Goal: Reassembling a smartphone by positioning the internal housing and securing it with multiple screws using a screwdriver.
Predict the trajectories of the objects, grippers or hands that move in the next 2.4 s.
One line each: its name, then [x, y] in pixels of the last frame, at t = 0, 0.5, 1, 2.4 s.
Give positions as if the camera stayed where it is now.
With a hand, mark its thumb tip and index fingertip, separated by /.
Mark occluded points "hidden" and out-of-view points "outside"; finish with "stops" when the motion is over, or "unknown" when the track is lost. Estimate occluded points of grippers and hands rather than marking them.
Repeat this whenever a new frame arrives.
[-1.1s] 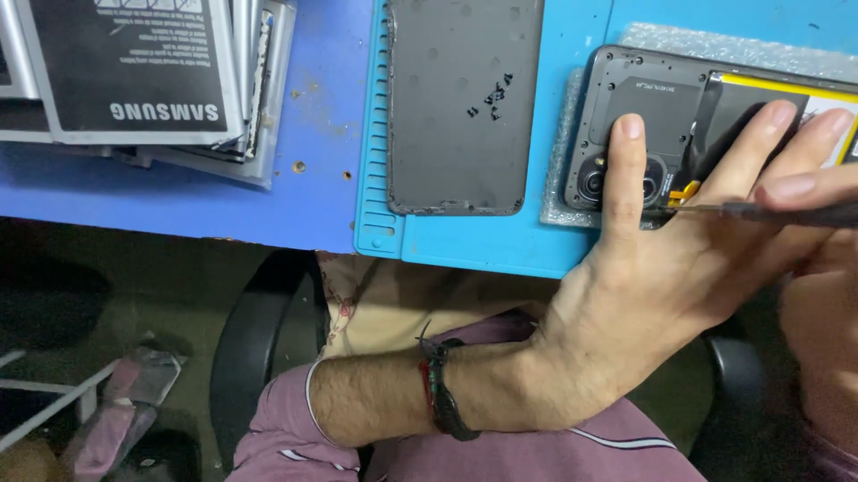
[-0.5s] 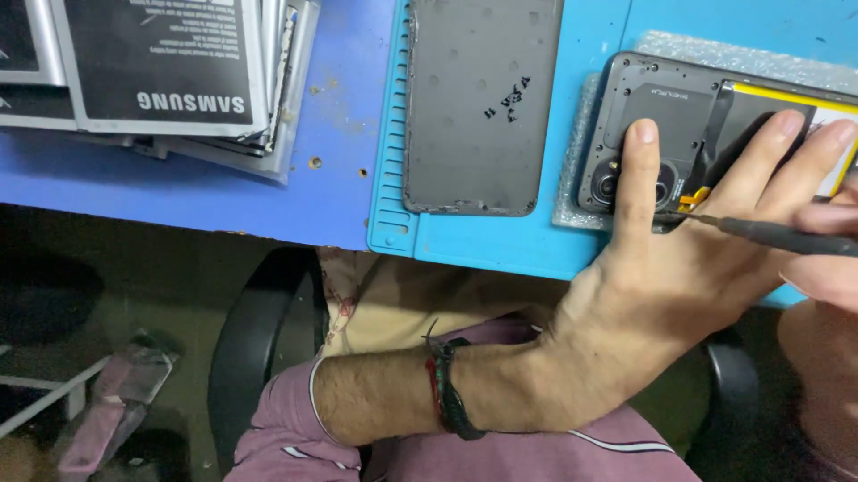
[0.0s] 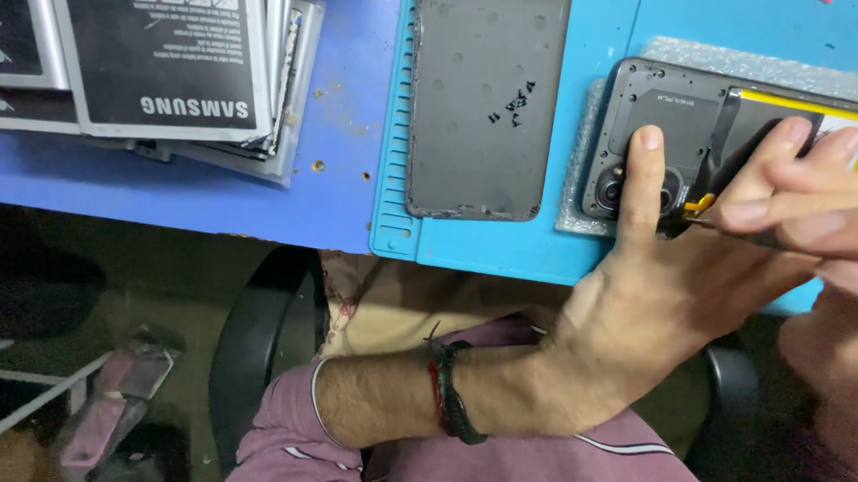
dark precision screwdriver: [775, 240] [784, 223] [779, 238] [733, 62]
left hand: [793, 237]/[855, 183] [775, 218]/[849, 169] [796, 230]/[856, 158] [732, 217]/[851, 182]
right hand: [794, 300]/[762, 220] [792, 240]/[760, 197] [769, 252]/[748, 246] [763, 15]/[690, 12]

